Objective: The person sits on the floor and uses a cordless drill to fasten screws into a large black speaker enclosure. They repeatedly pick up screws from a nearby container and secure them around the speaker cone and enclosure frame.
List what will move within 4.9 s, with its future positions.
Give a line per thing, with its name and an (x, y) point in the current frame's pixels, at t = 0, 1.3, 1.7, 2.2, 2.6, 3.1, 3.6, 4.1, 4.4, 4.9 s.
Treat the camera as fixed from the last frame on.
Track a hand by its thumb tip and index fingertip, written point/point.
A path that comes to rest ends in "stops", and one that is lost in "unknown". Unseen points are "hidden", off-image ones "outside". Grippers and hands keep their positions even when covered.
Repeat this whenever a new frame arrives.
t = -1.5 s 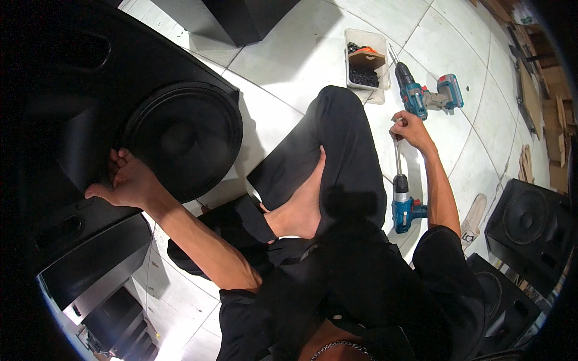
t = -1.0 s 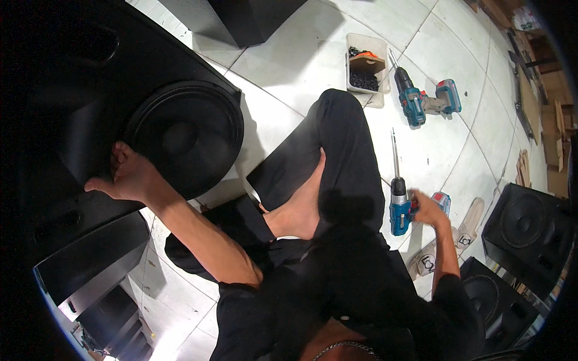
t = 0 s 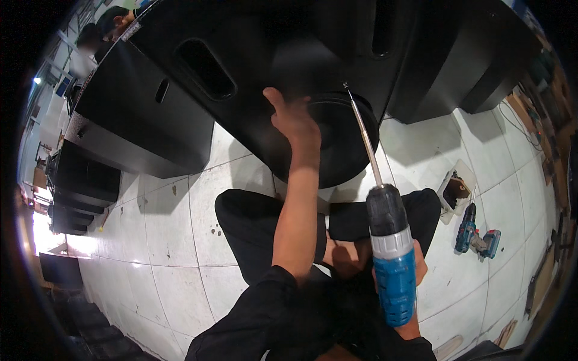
blue cordless drill with long bit and silver collar: (393, 253) (394, 228) (396, 228) (392, 225) (395, 218) (387, 208) (435, 273) (416, 283) (411, 283) (414, 279)
left hand: (263, 91)/(290, 85) (263, 94)/(286, 84) (262, 94)/(287, 86) (259, 94)/(285, 84) (264, 95)/(284, 85) (264, 90)/(280, 79) (424, 171)/(423, 172) (443, 199)/(441, 201) (435, 201)/(438, 201) (432, 198)/(435, 198)
right hand: (388, 253)/(393, 246) (375, 239)/(395, 217) (374, 239)/(391, 219) (374, 234)/(398, 211) (376, 230)/(405, 200) (378, 226)/(405, 200) (413, 268)/(427, 266) (399, 275)/(408, 273) (395, 275)/(405, 273) (397, 272)/(409, 270)

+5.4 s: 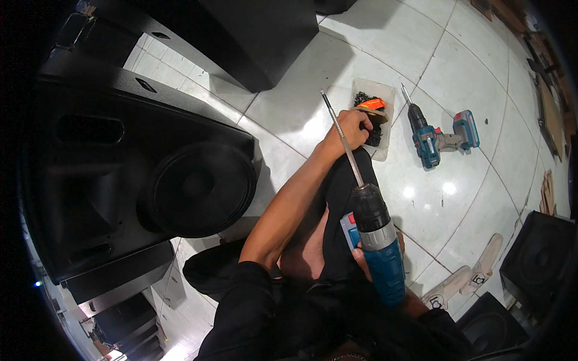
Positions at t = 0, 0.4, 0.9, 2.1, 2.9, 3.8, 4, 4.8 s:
blue cordless drill with long bit and silver collar: (378, 244) (379, 245) (380, 241) (378, 238) (396, 218) (318, 260) (320, 257) (332, 251)
left hand: (365, 131)/(369, 125) (373, 125)/(375, 124) (369, 120)/(372, 123) (366, 114)/(370, 118) (267, 168)/(276, 163) (159, 246)/(165, 240) (157, 248)/(166, 246) (162, 245)/(166, 248)
right hand: (356, 249)/(372, 236) (357, 249)/(373, 236) (349, 253)/(367, 234) (353, 248)/(368, 235) (364, 243)/(382, 222) (307, 290)/(310, 261) (311, 291)/(311, 258) (319, 285)/(325, 244)

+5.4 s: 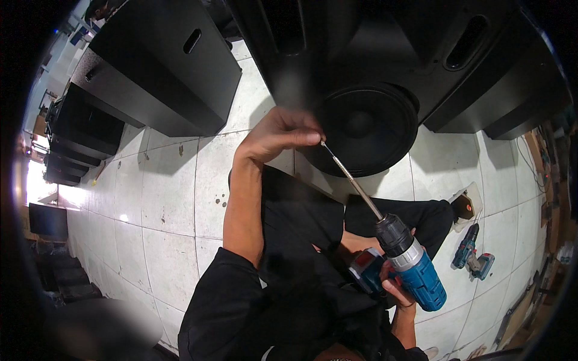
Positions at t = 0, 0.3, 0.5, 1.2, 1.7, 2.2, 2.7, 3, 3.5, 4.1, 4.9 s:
blue cordless drill with long bit and silver collar: (408, 262) (401, 266) (381, 255) (372, 243) (371, 242) (376, 239) (372, 231) (372, 225) (370, 259) (393, 265) (387, 258)
small black screw: (322, 142) (338, 122) (357, 92) (346, 76) (348, 77) (351, 76) hidden hidden hidden hidden hidden
small black screw: hidden hidden hidden hidden hidden hidden hidden hidden hidden (316, 124) (324, 109)
left hand: (317, 142)/(315, 138) (332, 115)/(335, 118) (346, 88)/(358, 97) (338, 77)/(353, 83) (343, 87)/(357, 91) (351, 96)/(351, 101) (351, 100)/(340, 105) (352, 101)/(340, 105) (326, 137)/(333, 129) (298, 118)/(308, 109) (304, 94)/(321, 92)
right hand: (378, 281)/(400, 255) (370, 275)/(393, 256) (358, 260)/(385, 247) (355, 248)/(377, 235) (350, 251)/(379, 233) (354, 251)/(389, 230) (351, 245)/(388, 222) (351, 238)/(389, 215) (365, 262)/(381, 255) (372, 270)/(392, 259) (366, 263)/(395, 249)

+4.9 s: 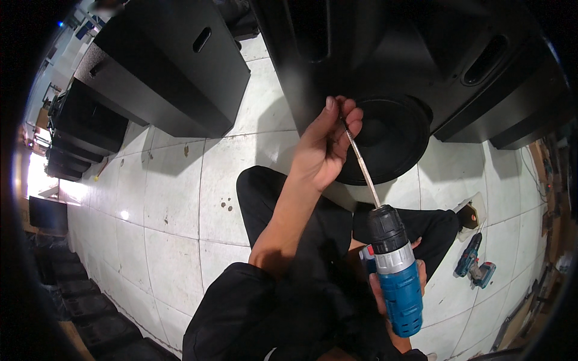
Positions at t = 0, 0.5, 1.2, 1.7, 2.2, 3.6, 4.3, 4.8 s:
blue cordless drill with long bit and silver collar: (396, 268) (380, 255) (371, 256) (367, 254) (371, 244) (439, 273) (431, 276) (436, 271)
small black screw: (342, 118) (350, 70) (349, 72) (347, 70) hidden hidden hidden hidden
left hand: (322, 102)/(339, 100) (333, 70)/(359, 69) (338, 82)/(364, 85) (352, 104)/(344, 115) (355, 109)/(344, 120) (411, 117)/(413, 126) (417, 128)/(427, 133) (427, 122)/(424, 134)
right hand: (375, 272)/(404, 259) (353, 269)/(397, 250) (350, 271)/(383, 254) (346, 269)/(382, 250) (352, 262)/(392, 243) (413, 286)/(437, 270) (404, 287)/(443, 268) (410, 284)/(445, 264)

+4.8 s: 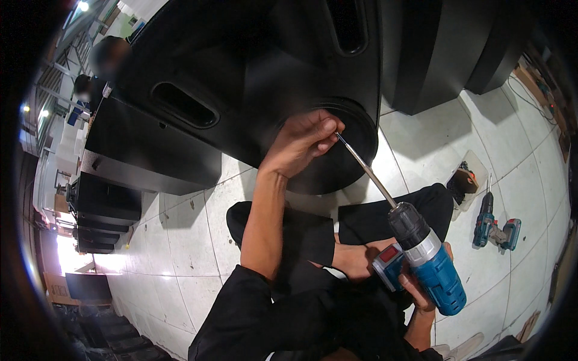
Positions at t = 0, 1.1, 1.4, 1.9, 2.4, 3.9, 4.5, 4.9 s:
blue cordless drill with long bit and silver collar: (424, 257) (399, 234) (400, 232) (399, 224) (398, 216) (442, 240) (448, 196) (447, 191)
small black screw: (336, 133) (334, 67) (333, 68) (337, 70) hidden hidden hidden hidden
small black screw: hidden hidden hidden hidden hidden (319, 80) (328, 6) (323, 4)
left hand: (331, 118)/(340, 128) (323, 68)/(344, 67) (328, 74)/(350, 74) (319, 99)/(312, 118) (329, 109)/(313, 122) (306, 54)/(317, 39) (317, 12)/(335, 8) (315, 11)/(332, 9)
right hand: (398, 277)/(434, 247) (374, 248)/(414, 229) (381, 258)/(411, 228) (391, 262)/(413, 220) (375, 243)/(422, 208) (404, 261)/(458, 227) (407, 223)/(481, 187) (412, 223)/(446, 194)

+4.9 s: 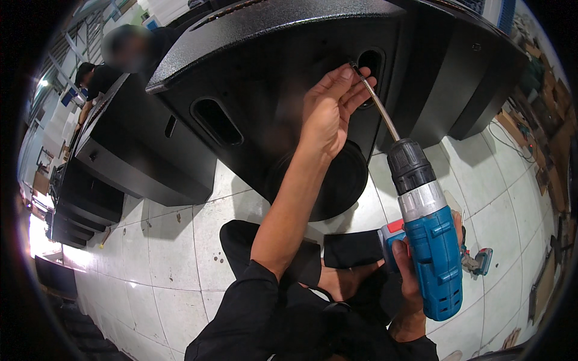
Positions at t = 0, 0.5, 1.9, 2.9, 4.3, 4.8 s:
blue cordless drill with long bit and silver collar: (425, 219) (421, 224) (449, 257) (457, 295) (424, 281) (419, 272)
small black screw: hidden hidden hidden hidden (367, 165) (323, 154)
left hand: (345, 71)/(357, 70) (290, 43)/(283, 13) (312, 82)/(312, 67) (422, 228)/(426, 227) (351, 155)/(368, 162) (307, 142)/(322, 150)
right hand: (397, 244)/(424, 222) (396, 251)/(441, 218) (442, 256)/(469, 234) (448, 299)/(447, 289) (403, 298)/(423, 276) (392, 295)/(421, 261)

